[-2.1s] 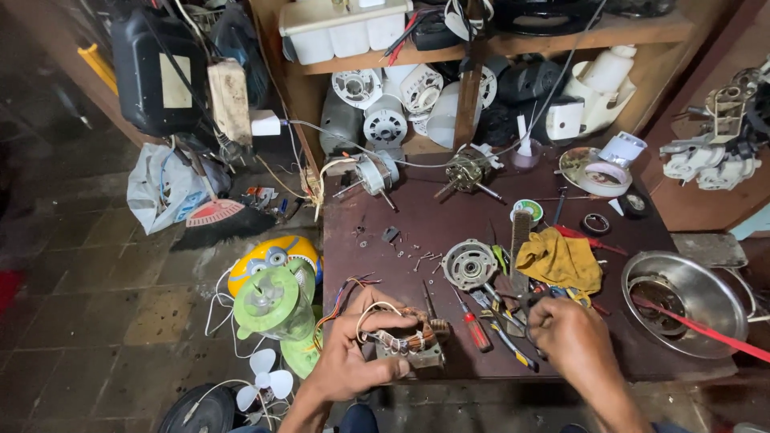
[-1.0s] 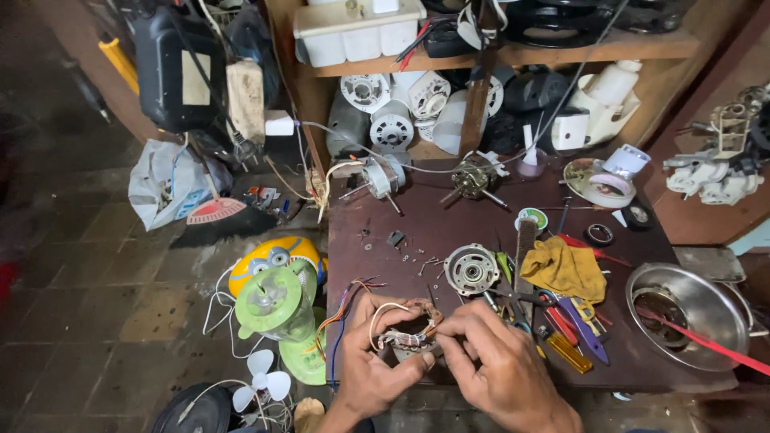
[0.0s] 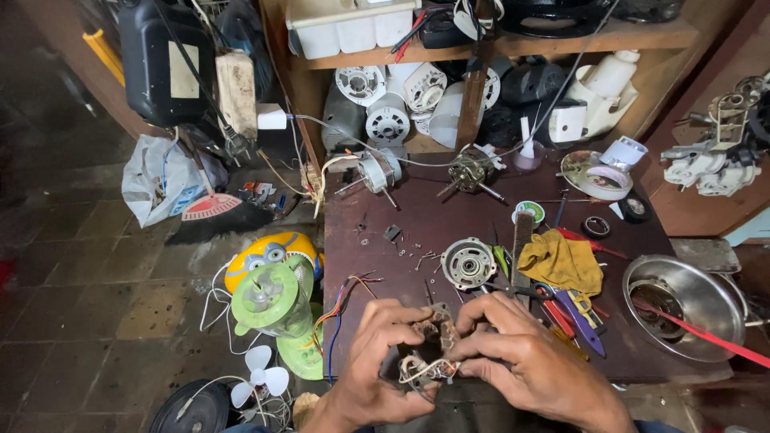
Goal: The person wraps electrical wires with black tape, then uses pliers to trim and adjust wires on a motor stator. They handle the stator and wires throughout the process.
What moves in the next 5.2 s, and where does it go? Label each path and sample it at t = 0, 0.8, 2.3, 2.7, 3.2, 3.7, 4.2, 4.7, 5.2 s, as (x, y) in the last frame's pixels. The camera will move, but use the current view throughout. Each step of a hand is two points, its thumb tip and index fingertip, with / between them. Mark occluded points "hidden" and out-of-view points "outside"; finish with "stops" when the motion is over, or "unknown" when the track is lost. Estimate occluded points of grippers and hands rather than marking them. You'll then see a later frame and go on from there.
motor stator with copper windings: (426, 349) (438, 369) (429, 340) (436, 346) (441, 348) (445, 359) (451, 368) (451, 373) (454, 376)
left hand: (440, 387)/(420, 338) (439, 406)/(432, 346) (424, 365)/(415, 359) (435, 389)/(412, 364) (442, 393)/(423, 374) (442, 389)/(429, 374) (450, 400)/(438, 378) (452, 403)/(441, 378) (463, 426)/(435, 372)
right hand: (458, 367)/(448, 359) (461, 374)/(461, 380) (448, 339)/(448, 337) (464, 342)/(455, 339) (470, 367)/(461, 357) (469, 375)/(458, 354) (475, 377)/(468, 371) (465, 374)/(472, 369) (473, 383)/(468, 382)

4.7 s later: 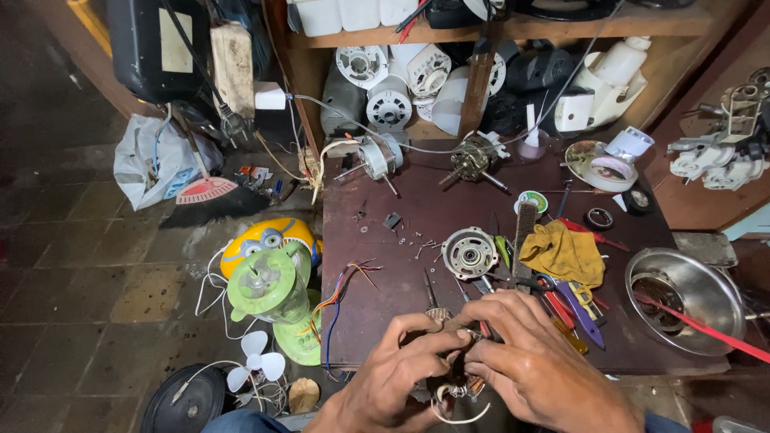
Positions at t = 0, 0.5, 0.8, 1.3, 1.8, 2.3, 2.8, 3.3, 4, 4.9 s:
motor stator with copper windings: (452, 364) (456, 367) (435, 343) (421, 324) (423, 324) (422, 319) (444, 349) (457, 358) (459, 371) (445, 344)
left hand: (454, 395)/(443, 369) (465, 418)/(437, 363) (450, 384)/(404, 325) (433, 348)/(392, 313) (430, 344)/(396, 313) (432, 344)/(390, 317) (456, 388)/(416, 365) (438, 400)/(430, 390) (450, 414)/(429, 390) (443, 390)/(413, 374)
right hand: (466, 365)/(473, 360) (475, 375)/(470, 373) (487, 350)/(477, 320) (455, 342)/(457, 333) (458, 337)/(457, 335) (457, 345)/(452, 333) (479, 372)/(463, 354) (473, 376)/(473, 372) (487, 365)/(476, 376) (501, 344)/(487, 281)

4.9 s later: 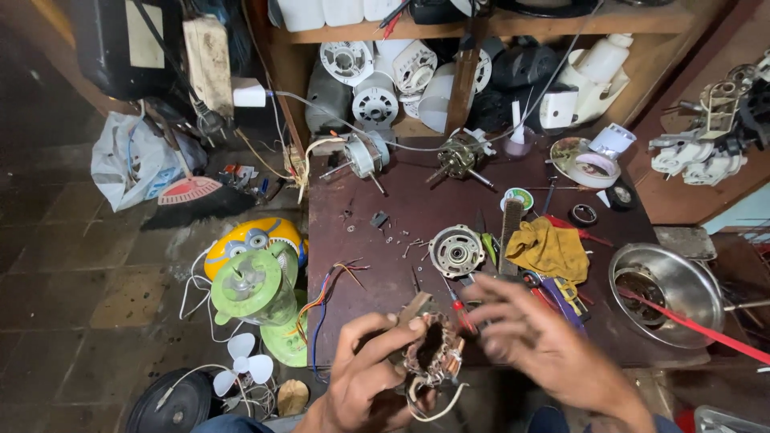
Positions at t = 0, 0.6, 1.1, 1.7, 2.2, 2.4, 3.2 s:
motor stator with copper windings: (432, 345) (430, 340) (418, 350) (408, 360) (408, 363) (409, 366) (404, 374)
left hand: (430, 392)/(400, 376) (445, 390)/(415, 320) (429, 391)/(399, 313) (423, 401)/(388, 324) (424, 403)/(387, 316) (427, 395)/(387, 316) (379, 422)/(371, 341)
right hand: (488, 343)/(473, 280) (452, 354)/(433, 305) (456, 352)/(439, 301) (454, 354)/(441, 332) (442, 366)/(436, 334) (448, 361)/(446, 355) (432, 369)/(434, 365)

